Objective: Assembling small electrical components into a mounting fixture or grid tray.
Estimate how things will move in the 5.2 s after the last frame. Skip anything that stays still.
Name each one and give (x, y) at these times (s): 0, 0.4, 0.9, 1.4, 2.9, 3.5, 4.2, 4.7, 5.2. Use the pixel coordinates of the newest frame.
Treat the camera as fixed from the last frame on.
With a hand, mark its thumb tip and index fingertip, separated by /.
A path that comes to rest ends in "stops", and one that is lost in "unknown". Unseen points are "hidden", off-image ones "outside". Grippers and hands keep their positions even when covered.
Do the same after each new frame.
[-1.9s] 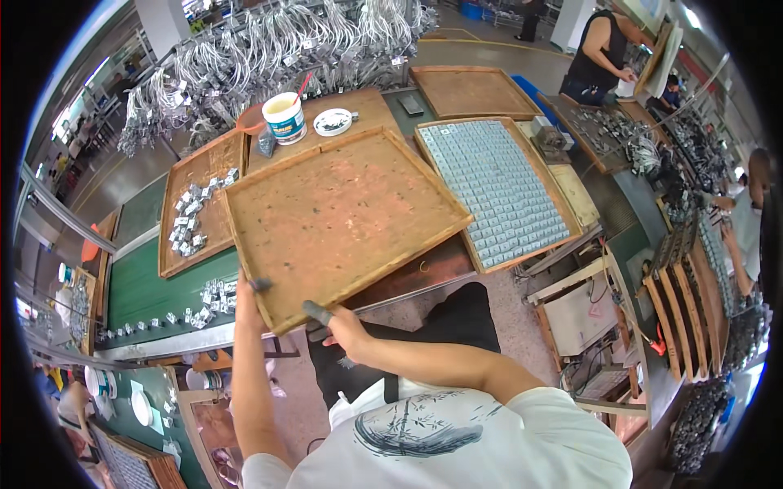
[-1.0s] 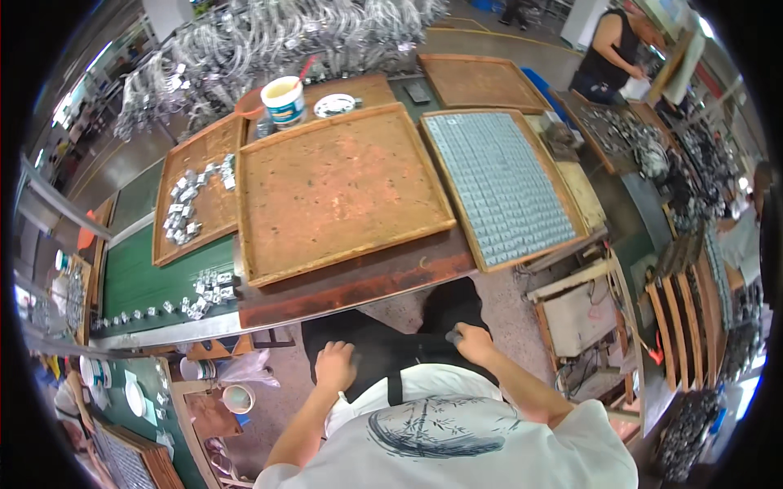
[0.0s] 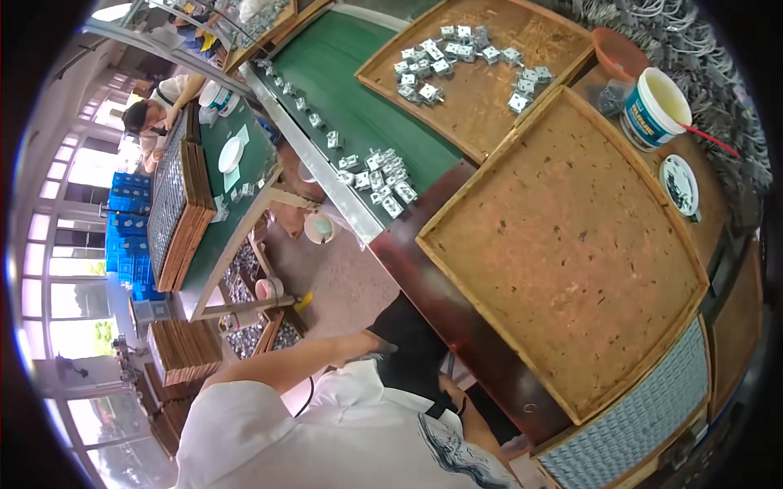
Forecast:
bunch of metal components: (384, 180) (384, 180) (384, 180) (393, 170) (589, 272) stops
handful of metal components: hidden hidden hidden hidden (411, 156) (579, 229) hidden hidden hidden
bunch of metal components: (527, 89) (527, 89) (527, 89) (527, 89) (527, 89) (527, 89) (533, 93) (524, 83) (597, 188)
left hand: (396, 349)/(394, 356) (403, 336)/(402, 346) (354, 189)/(342, 142) (383, 189)/(384, 149) (341, 129)/(330, 112) (545, 226)/(556, 188) (531, 111)/(518, 97) (526, 100)/(507, 78) (538, 278)/(560, 262)
right hand: (433, 368)/(429, 371) (485, 386)/(486, 381) (485, 382)/(493, 357) (412, 209)/(419, 162) (404, 196)/(404, 160) (564, 247)/(588, 217) (543, 84)/(552, 72) (536, 71)/(549, 60) (636, 335)/(662, 332)

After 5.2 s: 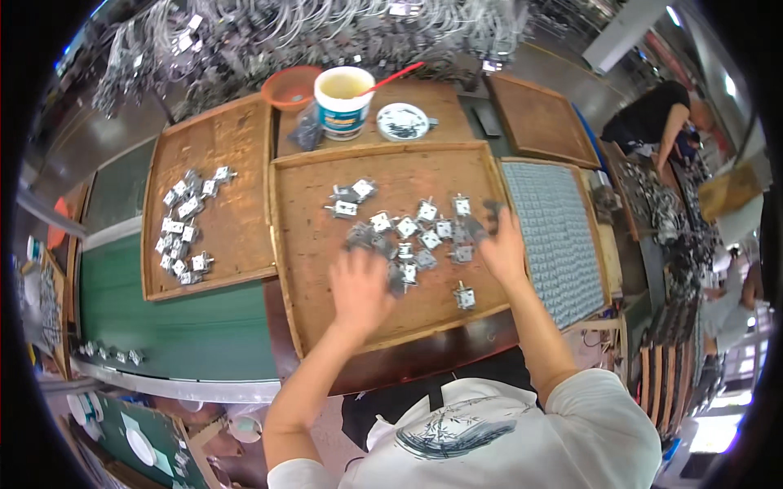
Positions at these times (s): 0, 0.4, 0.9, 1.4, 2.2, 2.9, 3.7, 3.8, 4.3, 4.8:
bunch of metal components: (422, 235) (426, 218) hidden hidden hidden hidden hidden hidden hidden hidden
metal switch component: hidden hidden (467, 199) (467, 199) (463, 215) (492, 315) (491, 330) (496, 332) (458, 340) (384, 313)
gray square cover: hidden hidden hidden (557, 178) (574, 173) (520, 313) (498, 330) (500, 332) (460, 340) (387, 313)
left hand: (385, 289)/(383, 265) (398, 272)/(408, 255) (438, 273)/(447, 246) (407, 268)/(403, 234) (457, 226)/(453, 208) (483, 326)/(486, 303) (486, 340)/(486, 301) (498, 344)/(493, 302) (441, 349)/(446, 317) (379, 317)/(365, 290)
right hand: (477, 229)/(489, 204) (447, 227)/(447, 216) (549, 226)/(542, 223) (555, 175)/(558, 176) (577, 170)/(576, 165) (508, 325)/(514, 300) (493, 337)/(497, 318) (491, 342)/(498, 318) (472, 350)/(469, 324) (470, 320)/(471, 309)

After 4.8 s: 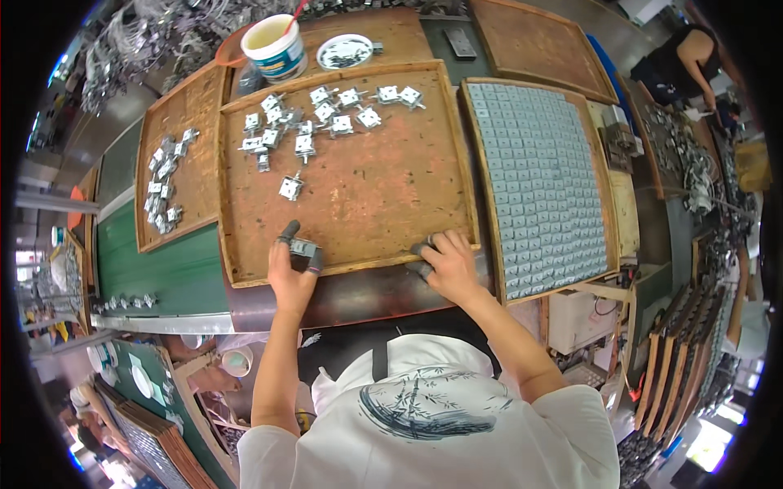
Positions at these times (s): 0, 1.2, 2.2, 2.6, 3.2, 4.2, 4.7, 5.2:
metal switch component: (303, 248) (466, 237) (470, 225) stops
metal switch component: (410, 95) (410, 95) (415, 106) (399, 204) (403, 280) (435, 273) (443, 287) (424, 233)
gray square cover: (303, 248) (468, 235) (471, 226) stops
gray square cover: hidden (592, 117) (558, 179) (506, 227) (490, 260) (442, 269) (440, 286) (418, 234)
left hand: (314, 253)/(296, 225) (451, 267)/(456, 227) (409, 116)/(416, 95) (392, 214)/(391, 185) (417, 285)/(421, 251) (409, 295)/(430, 259) (444, 310)/(449, 263) (419, 249)/(426, 212)
right hand: (422, 264)/(422, 251) (595, 114)/(597, 115) (558, 175)/(557, 163) (500, 228)/(501, 213) (483, 272)/(490, 246) (460, 284)/(455, 263) (438, 298)/(449, 270) (524, 232)/(527, 226)

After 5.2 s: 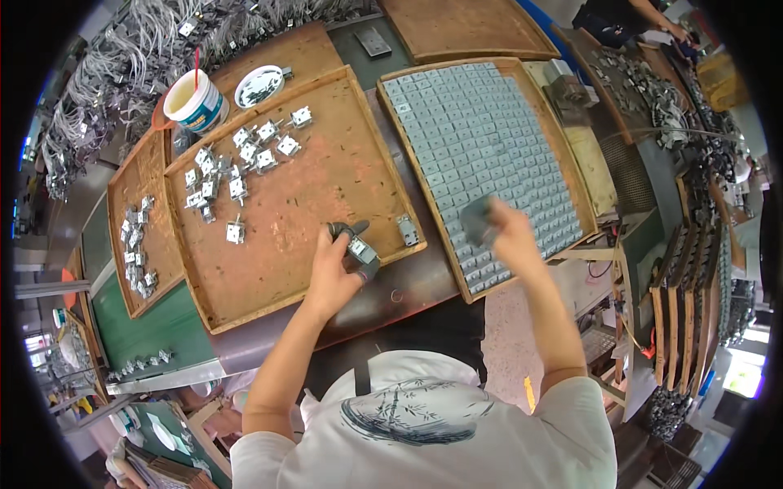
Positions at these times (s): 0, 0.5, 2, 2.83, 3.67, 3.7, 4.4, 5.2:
metal switch component: (361, 252) (397, 239) stops
metal switch component: (235, 232) (235, 232) (325, 287) (363, 291) (381, 275) (376, 266) (382, 243) (382, 243)
metal switch component: (237, 188) (237, 188) (237, 188) (237, 188) (237, 188) (237, 188) (237, 188) (266, 231)
gray square cover: (361, 252) (395, 244) hidden hidden hidden hidden hidden hidden
gray square cover: hidden (531, 97) (391, 282) (375, 286) (381, 275) (376, 267) (382, 245) (382, 245)
gray square cover: hidden hidden hidden hidden hidden hidden (530, 96) (429, 208)
left hand: (366, 266)/(363, 228) (392, 261)/(393, 231) (331, 296)/(318, 269) (360, 317)/(353, 273) (385, 290)/(378, 249) (382, 278)/(373, 239) (338, 256)/(329, 224) (272, 229)/(265, 227)
right hand: (465, 225)/(471, 217) (529, 93)/(535, 94) (382, 299)/(386, 268) (392, 297)/(381, 279) (417, 268)/(422, 252) (427, 247)/(431, 232) (521, 94)/(530, 92) (427, 202)/(422, 190)

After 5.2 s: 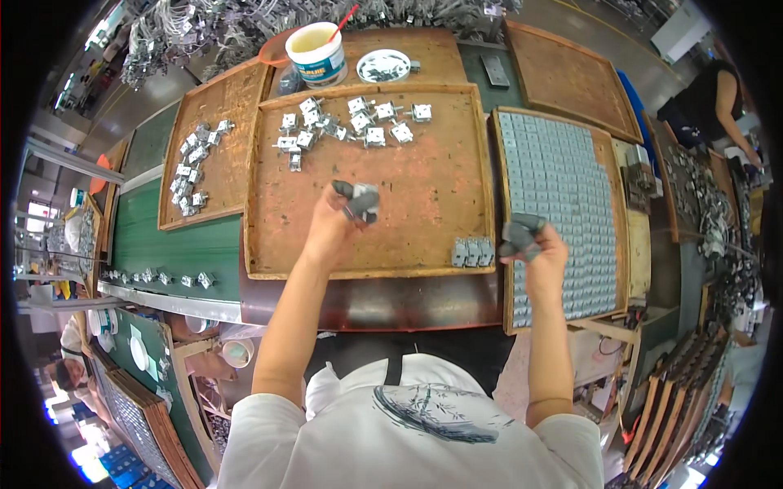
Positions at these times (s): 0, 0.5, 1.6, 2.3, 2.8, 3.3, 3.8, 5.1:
metal switch component: (363, 198) (419, 291) (463, 294) (445, 253) stops
metal switch component: (401, 133) (401, 133) (401, 133) (401, 133) (398, 132) (408, 183) (434, 293) (425, 244)
gray square cover: (520, 237) (448, 294) (465, 296) (445, 253) (448, 253) (448, 253) hidden hidden
gray square cover: hidden hidden hidden (606, 177) (611, 176) (537, 250) (457, 297) (422, 245)
left hand: (366, 199)/(357, 194) (415, 299)/(418, 269) (453, 318)/(468, 279) (433, 274)/(440, 244) (399, 150)/(404, 131) (410, 185)/(411, 167) (427, 306)/(437, 276) (409, 261)/(422, 232)
right hand: (516, 231)/(514, 219) (451, 302)/(466, 286) (451, 313)/(458, 278) (601, 172)/(609, 174) (613, 166)/(613, 167) (535, 250)/(540, 233) (465, 308)/(477, 294) (613, 201)/(614, 196)

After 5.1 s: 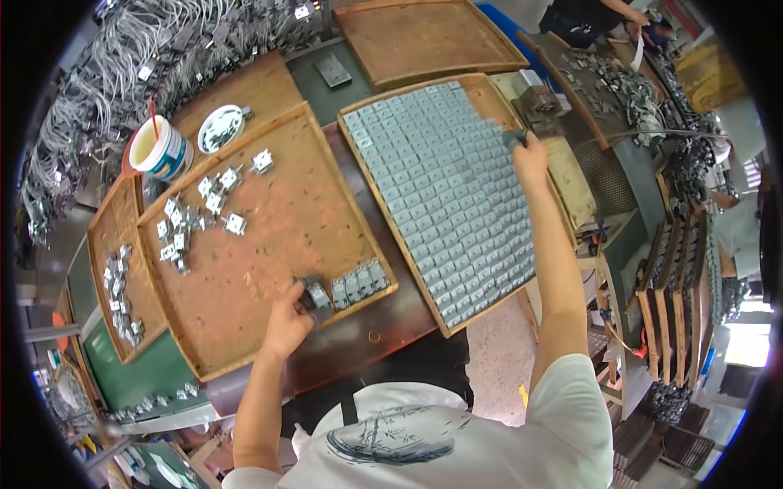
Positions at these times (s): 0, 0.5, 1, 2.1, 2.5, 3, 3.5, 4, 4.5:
metal switch component: (192, 390) (192, 390) (189, 387) (320, 369) (334, 358) (352, 343) (312, 302) (318, 304) (318, 304)
gray square cover: (317, 295) (333, 299) (333, 299) hidden hidden hidden hidden hidden hidden
gray square cover: (514, 139) (513, 119) (469, 167) (332, 368) (338, 362) (352, 345) (312, 302) (318, 304) (318, 304)
gray square cover: hidden hidden hidden hidden hidden hidden (514, 132) (530, 107) (445, 209)
left hand: (318, 310)/(316, 278) (287, 326)/(280, 293) (198, 386)/(190, 387) (338, 373)/(324, 342) (351, 358)/(322, 328) (366, 356)/(356, 317) (305, 317)/(316, 286) (227, 357)/(212, 339) (208, 385)/(193, 376)
right hand: (512, 142)/(512, 135) (508, 117)/(521, 113) (470, 164)/(466, 145) (357, 356)/(359, 346) (354, 358)/(354, 341) (371, 351)/(372, 330) (509, 132)/(513, 130) (516, 107)/(519, 104) (440, 211)/(436, 192)

